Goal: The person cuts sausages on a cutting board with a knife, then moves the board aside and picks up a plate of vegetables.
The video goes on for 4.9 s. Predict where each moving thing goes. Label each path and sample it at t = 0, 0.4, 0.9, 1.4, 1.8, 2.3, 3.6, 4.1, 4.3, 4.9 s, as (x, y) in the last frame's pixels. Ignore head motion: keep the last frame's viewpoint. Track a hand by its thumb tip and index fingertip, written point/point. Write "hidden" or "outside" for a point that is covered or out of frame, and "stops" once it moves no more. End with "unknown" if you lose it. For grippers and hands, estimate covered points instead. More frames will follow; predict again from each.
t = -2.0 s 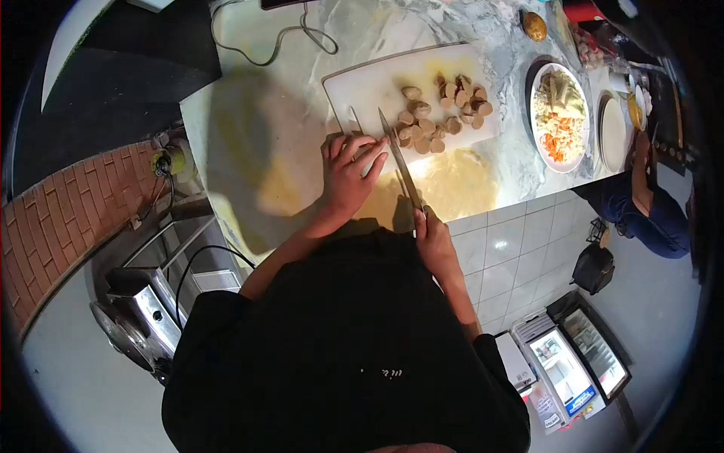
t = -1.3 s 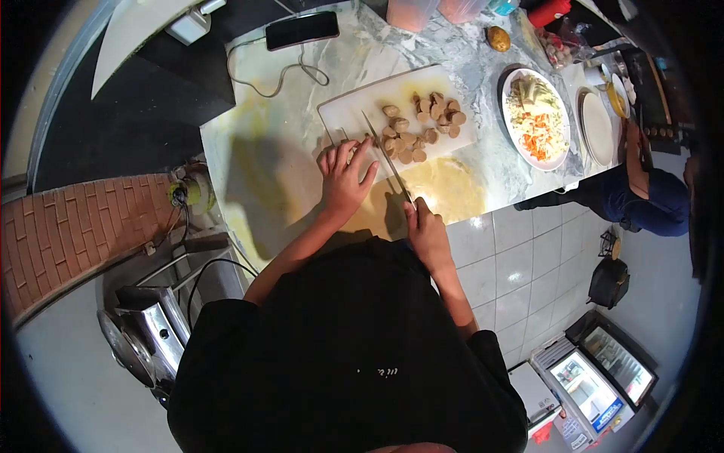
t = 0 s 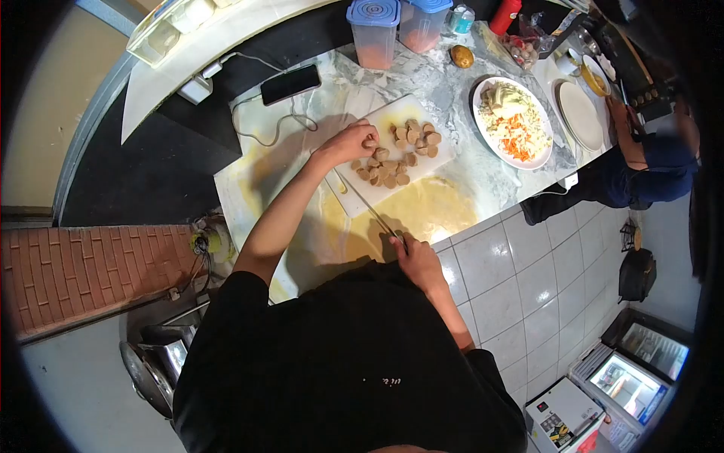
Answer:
kitchen knife: (371, 211) (383, 200) (380, 192) (368, 187) (372, 194) stops
brown sausage piece: (370, 143) (347, 135) (342, 160) (347, 177) (354, 183) (355, 184) (356, 178) stops
left hand: (368, 150)/(374, 139) (349, 142)/(351, 132) (347, 164)/(348, 156) (350, 182)/(347, 171) (357, 190)/(352, 179) (360, 194)/(353, 177) (359, 188)/(354, 174) stops
right hand: (393, 240)/(402, 243) (398, 228)/(410, 233) (394, 225)/(400, 232) (381, 225)/(387, 231) (385, 229)/(391, 239) (385, 232)/(392, 239) (392, 234)/(399, 240) stops

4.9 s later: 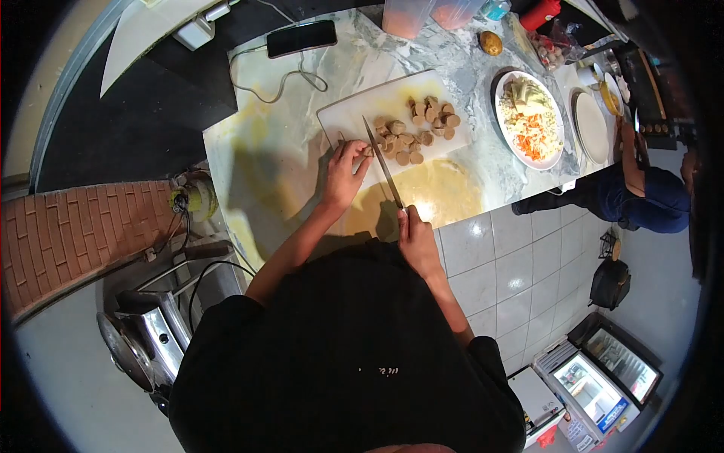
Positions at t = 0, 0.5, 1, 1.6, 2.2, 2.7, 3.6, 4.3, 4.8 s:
kitchen knife: (386, 171) (385, 171) (384, 170) (381, 166) (385, 149) (382, 163) stops
brown sausage piece: (368, 151) (368, 151) (368, 150) (364, 149) (356, 137) (363, 144) stops
left hand: (369, 160)/(364, 146) (369, 159)/(364, 146) (369, 157)/(364, 146) (368, 157)/(363, 143) (358, 145)/(354, 131) (364, 152)/(360, 141) stops
right hand: (400, 213)/(405, 218) (399, 212)/(406, 214) (398, 210)/(405, 211) (396, 204)/(403, 204) (400, 184)/(405, 199) (398, 202)/(402, 212) (392, 204)/(398, 213) stops

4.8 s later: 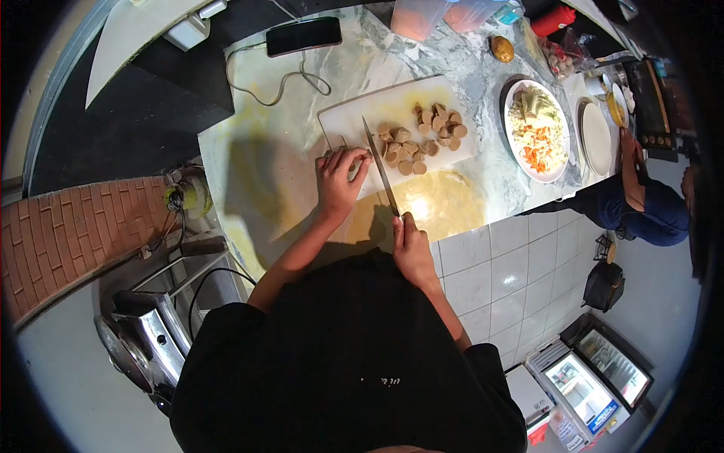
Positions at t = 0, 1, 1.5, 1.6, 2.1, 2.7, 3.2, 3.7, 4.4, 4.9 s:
right hand: (396, 219)/(401, 226) (395, 220)/(401, 218) (393, 219)/(398, 220) (392, 219)/(397, 220) (392, 217)/(395, 209) (405, 224)/(414, 224) (398, 224)/(406, 227) (398, 223)/(405, 226) stops

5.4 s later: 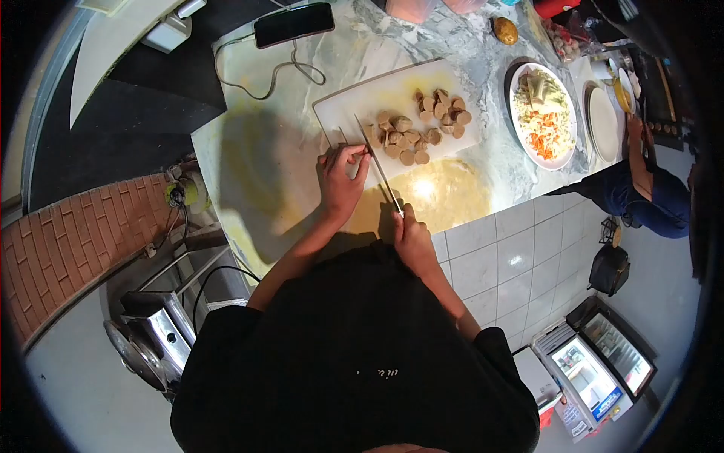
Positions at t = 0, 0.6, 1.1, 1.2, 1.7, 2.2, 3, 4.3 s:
kitchen knife: (381, 171) (381, 171) (387, 167) (385, 167) (383, 172) (379, 170) (403, 180) (383, 182)
right hand: (395, 215)/(403, 210) (395, 213)/(403, 207) (401, 215)/(409, 212) (400, 215)/(407, 212) (399, 217)/(406, 213) (397, 214)/(405, 211) (417, 223)/(423, 228) (400, 224)/(400, 224)

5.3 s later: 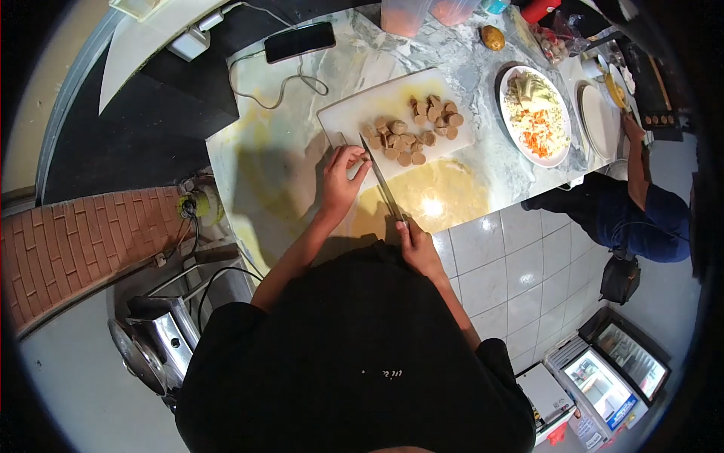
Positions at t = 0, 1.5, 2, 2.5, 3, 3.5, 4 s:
right hand: (399, 224)/(402, 222) (406, 221)/(412, 230) (406, 221)/(412, 229) (407, 223)/(414, 226) (410, 222)/(417, 226) (412, 220)/(419, 222) (414, 217)/(421, 217)

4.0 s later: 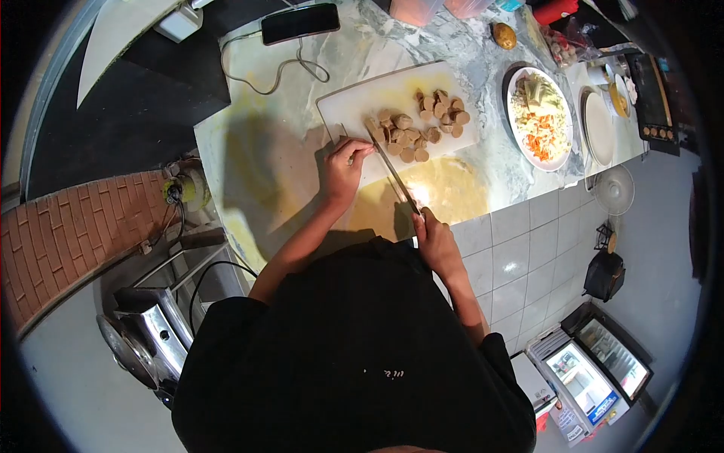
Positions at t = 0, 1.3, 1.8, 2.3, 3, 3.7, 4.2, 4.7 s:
kitchen knife: (396, 174) (394, 176) (397, 169) (395, 193) (386, 178) (381, 165) (381, 163) (386, 167)
left hand: (366, 148)/(368, 147) (367, 150)/(367, 147) (371, 150)/(368, 146) (363, 130)/(370, 115) (367, 155)/(366, 141) (369, 161)/(369, 149) (370, 157)/(370, 149) (369, 167)/(370, 158)
right hand: (415, 217)/(421, 217) (413, 214)/(420, 212) (415, 210)/(423, 217) (415, 233)/(421, 240) (400, 219)/(403, 227) (394, 203)/(397, 214) (396, 203)/(398, 209) (398, 208)/(401, 213)

